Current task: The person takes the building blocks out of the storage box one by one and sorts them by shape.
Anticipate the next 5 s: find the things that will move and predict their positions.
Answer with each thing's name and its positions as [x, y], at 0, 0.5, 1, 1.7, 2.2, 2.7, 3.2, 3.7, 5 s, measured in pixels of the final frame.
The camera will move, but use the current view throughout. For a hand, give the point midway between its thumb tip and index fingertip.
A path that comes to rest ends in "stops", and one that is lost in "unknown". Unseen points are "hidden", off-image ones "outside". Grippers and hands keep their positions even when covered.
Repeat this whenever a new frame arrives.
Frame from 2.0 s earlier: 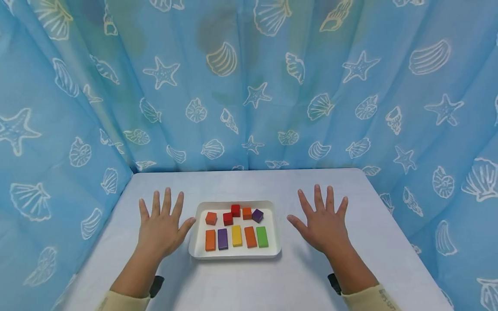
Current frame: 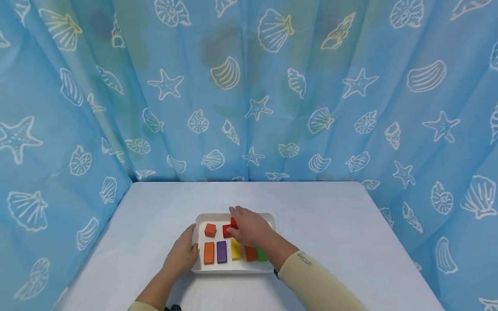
orange cube block: [210, 230] [210, 230] [209, 229] [210, 226] [223, 217] [256, 214] [281, 214] [289, 218] [290, 222]
right hand: [234, 218] [221, 224] [216, 230] [218, 225] [230, 217] [261, 213] [286, 214] [294, 219] [294, 220]

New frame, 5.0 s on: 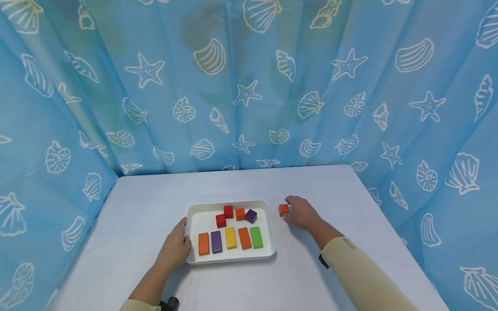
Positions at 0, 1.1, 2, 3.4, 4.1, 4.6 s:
red cube block: [220, 220] [220, 220] [221, 221] [249, 205] [287, 199] [301, 205]
right hand: [287, 207] [225, 216] [225, 221] [253, 205] [291, 200] [304, 204]

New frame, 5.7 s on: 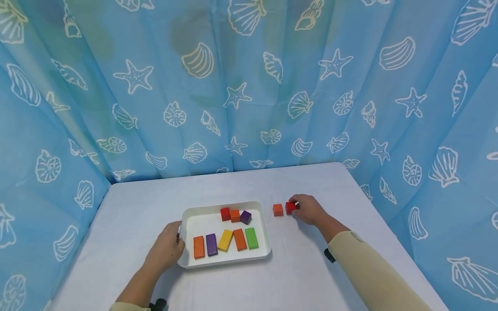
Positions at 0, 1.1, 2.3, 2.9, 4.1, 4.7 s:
right hand: [293, 206] [293, 206] [293, 206] [283, 198] [243, 205] [236, 210]

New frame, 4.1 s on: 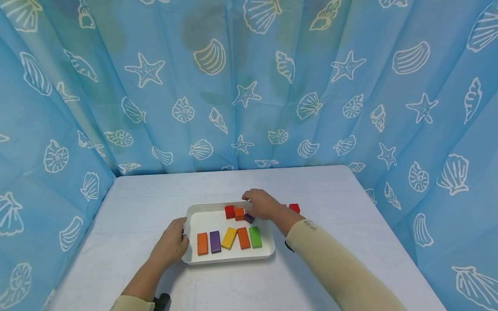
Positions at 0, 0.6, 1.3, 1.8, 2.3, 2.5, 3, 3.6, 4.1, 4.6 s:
right hand: [248, 204] [242, 209] [237, 213] [235, 215] [235, 216] [234, 216] [234, 214] [235, 212] [237, 209] [242, 206]

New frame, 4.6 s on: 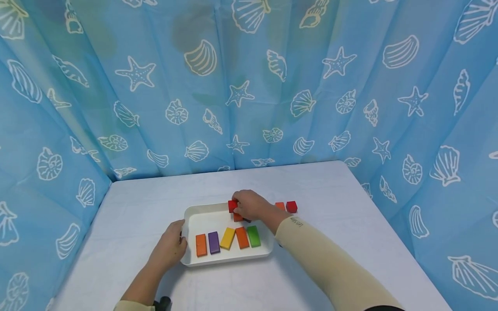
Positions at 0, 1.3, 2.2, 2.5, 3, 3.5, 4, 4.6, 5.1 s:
red cube block: [233, 206] [246, 199] [255, 197] [259, 195] [275, 192] [292, 192] [304, 197] [303, 203] [303, 201]
right hand: [239, 206] [250, 199] [259, 196] [263, 195] [279, 193] [295, 194] [306, 199] stops

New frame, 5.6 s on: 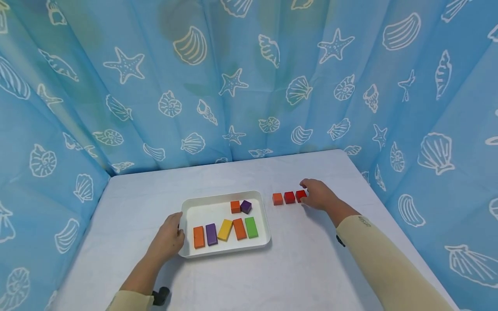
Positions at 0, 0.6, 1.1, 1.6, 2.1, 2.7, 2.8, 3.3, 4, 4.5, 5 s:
orange cube block: [235, 206] [235, 206] [235, 206] [235, 206] [235, 207] [235, 206] [234, 206] [239, 197] [258, 186] [277, 184] [294, 184]
right hand: [302, 193] [285, 188] [258, 190] [242, 199] [240, 206] [240, 206] [240, 205] [243, 196] [263, 186] [280, 184] [296, 187]

